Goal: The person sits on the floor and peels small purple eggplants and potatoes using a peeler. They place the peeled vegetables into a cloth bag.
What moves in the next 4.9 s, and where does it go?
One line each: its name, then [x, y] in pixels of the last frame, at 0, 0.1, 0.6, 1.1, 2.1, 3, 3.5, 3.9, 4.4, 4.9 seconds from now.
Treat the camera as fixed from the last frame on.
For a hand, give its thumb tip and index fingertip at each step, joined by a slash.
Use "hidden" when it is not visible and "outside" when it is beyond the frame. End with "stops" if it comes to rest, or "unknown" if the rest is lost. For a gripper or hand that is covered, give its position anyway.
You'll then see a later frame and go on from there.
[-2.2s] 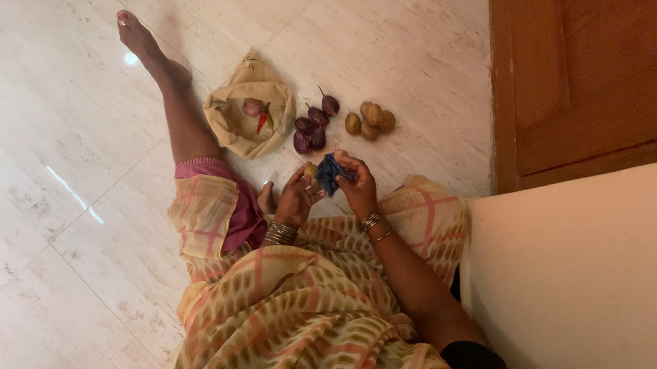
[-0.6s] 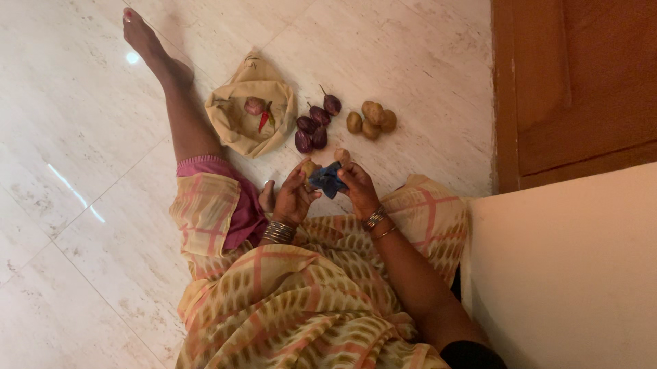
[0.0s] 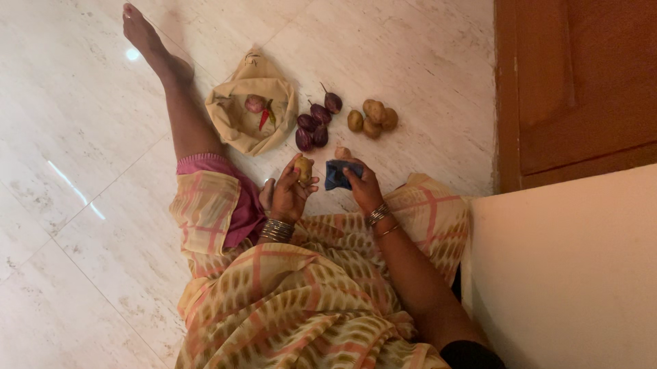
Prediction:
small yellow-brown potato: [303, 170] [302, 170] [305, 171] [307, 171] [326, 177] [328, 179] [314, 169] [328, 178] [316, 170] [328, 179]
small blue cloth: [341, 174] [343, 172] [344, 171] [343, 171] [343, 173] [344, 169] [328, 180] [343, 170] [326, 179] [342, 172]
left hand: [296, 169]/[301, 154] [295, 169]/[300, 155] [297, 170]/[303, 156] [300, 170]/[305, 155] [324, 181]/[324, 163] [325, 182]/[325, 164] [311, 174]/[311, 158] [323, 182]/[326, 165] [313, 175]/[313, 159] [326, 184]/[325, 164]
right hand: [343, 166]/[343, 159] [346, 167]/[346, 160] [348, 174]/[342, 165] [348, 174]/[353, 149] [346, 173]/[340, 162] [339, 172]/[344, 162] [333, 183]/[328, 176] [343, 172]/[341, 165] [334, 185]/[327, 181] [343, 175]/[340, 167]

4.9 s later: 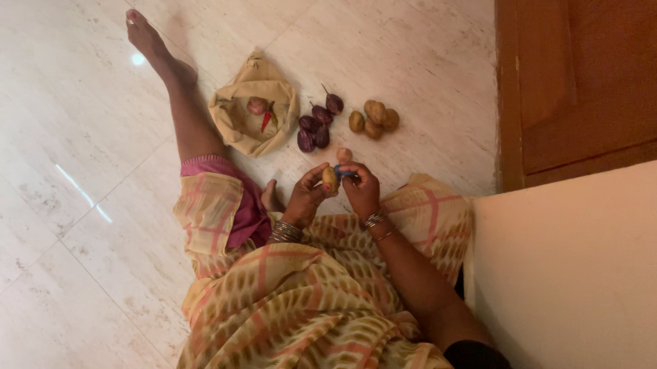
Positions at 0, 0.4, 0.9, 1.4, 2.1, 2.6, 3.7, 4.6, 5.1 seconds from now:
small yellow-brown potato: [330, 179] [318, 171] [331, 181] [317, 171] [315, 169] [336, 183] [330, 180] [330, 182] [315, 170]
small blue cloth: [344, 172] [328, 183] [345, 173] [332, 183] [331, 180] [348, 169] [341, 173] [342, 173] [330, 177]
left hand: [328, 184]/[327, 165] [316, 178]/[315, 160] [330, 187]/[328, 168] [317, 180]/[315, 162] [315, 176]/[311, 160] [331, 188]/[331, 169] [330, 185]/[326, 169] [329, 186]/[327, 170] [316, 177]/[311, 162]
right hand: [345, 175]/[342, 168] [332, 188]/[326, 183] [343, 174]/[340, 167] [333, 183]/[328, 178] [330, 183]/[326, 173] [347, 171]/[346, 162] [344, 179]/[338, 171] [343, 176]/[337, 170] [329, 185]/[328, 175]

